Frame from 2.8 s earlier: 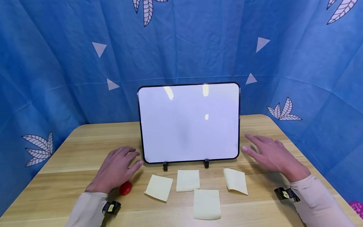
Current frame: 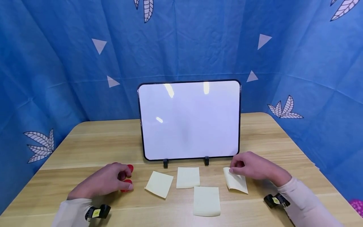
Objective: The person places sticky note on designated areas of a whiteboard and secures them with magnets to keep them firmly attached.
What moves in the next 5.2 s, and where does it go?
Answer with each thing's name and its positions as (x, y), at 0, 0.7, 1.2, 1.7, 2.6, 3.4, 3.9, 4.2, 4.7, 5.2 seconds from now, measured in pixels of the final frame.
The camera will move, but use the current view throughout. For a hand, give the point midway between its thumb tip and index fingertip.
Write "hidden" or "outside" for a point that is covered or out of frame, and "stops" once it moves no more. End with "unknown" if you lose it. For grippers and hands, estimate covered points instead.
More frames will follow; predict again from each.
pale yellow sticky note: (236, 180) (237, 182) (237, 181) (236, 177) (232, 166) (232, 164) (230, 162) (229, 160) (232, 148) (229, 147)
round red magnet: (126, 185) (127, 183) (129, 181) (130, 176) (140, 175) (138, 179) stops
left hand: (129, 184) (130, 185) (132, 184) (133, 179) (138, 170) (140, 179) (139, 184) stops
right hand: (229, 171) (231, 173) (233, 171) (234, 167) (232, 158) (232, 156) (226, 150) (225, 146) (229, 137) (227, 136)

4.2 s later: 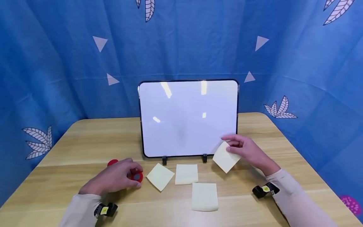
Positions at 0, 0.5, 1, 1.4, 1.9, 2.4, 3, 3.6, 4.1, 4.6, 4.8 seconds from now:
pale yellow sticky note: (226, 157) (230, 146) (227, 144) (227, 144) (226, 140) (225, 137) (225, 135) (225, 135) (224, 134) (223, 132) (223, 130)
round red magnet: (137, 177) (138, 177) (137, 176) (138, 172) (142, 167) (151, 161) (175, 150) (191, 139) (201, 132) (206, 128) (207, 126)
left hand: (139, 181) (140, 180) (140, 180) (141, 175) (143, 170) (151, 163) (175, 153) (190, 141) (200, 135) (205, 129) (206, 127)
right hand: (222, 144) (227, 135) (224, 134) (226, 133) (227, 129) (227, 127) (228, 124) (227, 124) (226, 124) (225, 121) (225, 119)

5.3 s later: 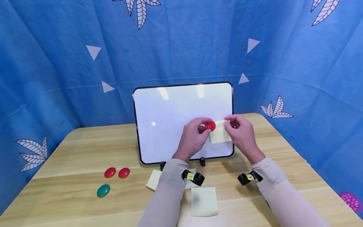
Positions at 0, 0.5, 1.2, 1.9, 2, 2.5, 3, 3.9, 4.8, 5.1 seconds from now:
round red magnet: (210, 125) (214, 125) (216, 122) (217, 119) stops
left hand: (209, 125) (213, 125) (215, 122) (217, 119) (217, 119) (216, 121) (216, 119) (215, 118) (208, 123) (205, 128)

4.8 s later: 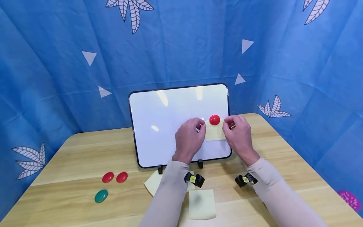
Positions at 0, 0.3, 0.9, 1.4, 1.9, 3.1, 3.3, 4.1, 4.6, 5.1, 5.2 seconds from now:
left hand: (203, 124) (200, 130) (192, 146) (170, 161) (151, 170) (136, 174) (134, 174) (114, 170) (109, 170) (105, 171) (105, 172)
right hand: (222, 122) (222, 122) (212, 129) (205, 137) (198, 152) (197, 181) (197, 183) (196, 188) stops

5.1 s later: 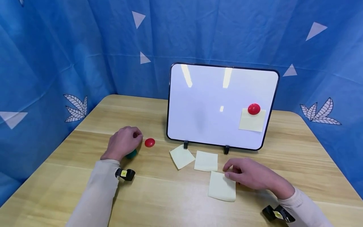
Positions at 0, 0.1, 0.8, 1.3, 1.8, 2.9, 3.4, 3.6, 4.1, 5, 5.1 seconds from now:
pale yellow sticky note: (222, 187) (222, 187) (222, 186) (223, 187) (224, 184) (225, 172) (223, 167) (223, 167) (225, 157) (227, 134) (228, 132)
right hand: (222, 174) (223, 175) (222, 178) (224, 179) (225, 175) (228, 162) (228, 161) (228, 160) (229, 150) (232, 127) (233, 125)

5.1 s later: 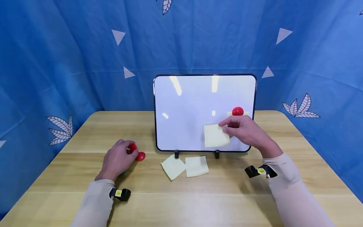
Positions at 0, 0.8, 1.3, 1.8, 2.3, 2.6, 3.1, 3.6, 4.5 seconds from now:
pale yellow sticky note: (216, 136) (216, 126) (214, 124) (215, 122) stops
round red magnet: (132, 148) (133, 147) (134, 147) (141, 145) (146, 146) (148, 146) (149, 147) (151, 147) (176, 136)
left hand: (132, 148) (133, 148) (134, 148) (141, 146) (147, 146) (148, 147) (149, 148) (152, 148) (178, 137)
right hand: (219, 129) (220, 120) stops

